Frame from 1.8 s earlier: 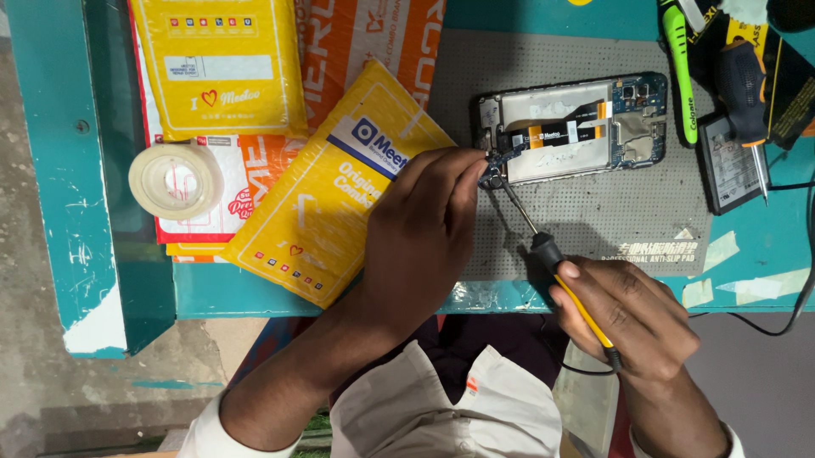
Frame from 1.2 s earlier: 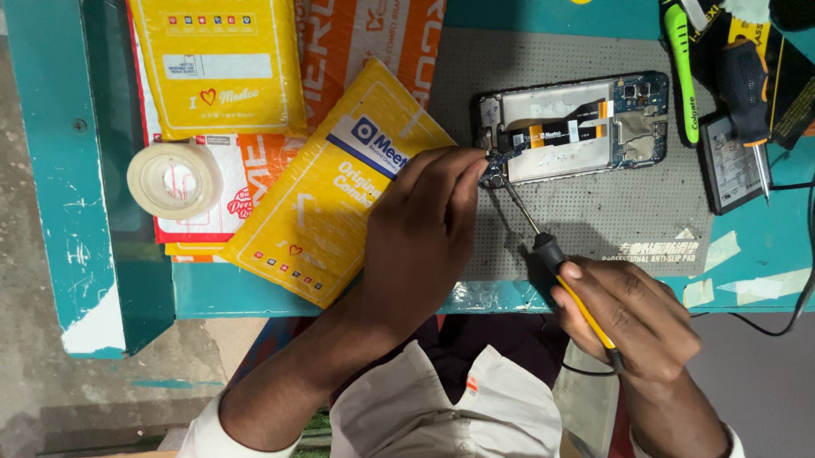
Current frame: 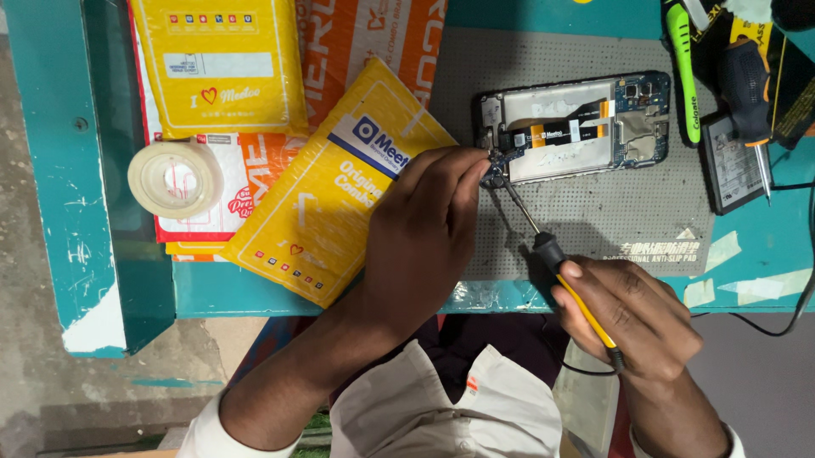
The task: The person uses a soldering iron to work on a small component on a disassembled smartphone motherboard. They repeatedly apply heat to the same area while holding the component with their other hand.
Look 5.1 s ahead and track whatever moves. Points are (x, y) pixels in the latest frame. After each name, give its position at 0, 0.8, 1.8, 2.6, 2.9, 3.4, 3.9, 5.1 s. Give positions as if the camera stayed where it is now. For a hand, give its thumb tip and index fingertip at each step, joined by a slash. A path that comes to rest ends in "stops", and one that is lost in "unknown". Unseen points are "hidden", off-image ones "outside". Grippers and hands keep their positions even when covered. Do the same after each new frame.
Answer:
yellow and black soldering iron: (560, 275) (561, 274) (570, 274) (658, 271) (656, 267) (652, 262) (643, 253) (635, 264)
small blue circuit board: (503, 158) (503, 157) (503, 155) (485, 187) (469, 206) (486, 246) stops
left hand: (480, 173)/(472, 156) (477, 173)/(474, 153) (475, 168)/(474, 152) (474, 181)/(464, 171) (458, 195)/(448, 184) (446, 222)/(460, 202) (457, 193)/(490, 179) (449, 208)/(479, 190)
right hand: (556, 279)/(571, 263) (558, 276)/(572, 262) (571, 275)/(586, 259) (627, 284)/(641, 258) (614, 279)/(635, 260) (613, 278)/(627, 256) (610, 268)/(620, 253) (596, 285)/(610, 263)

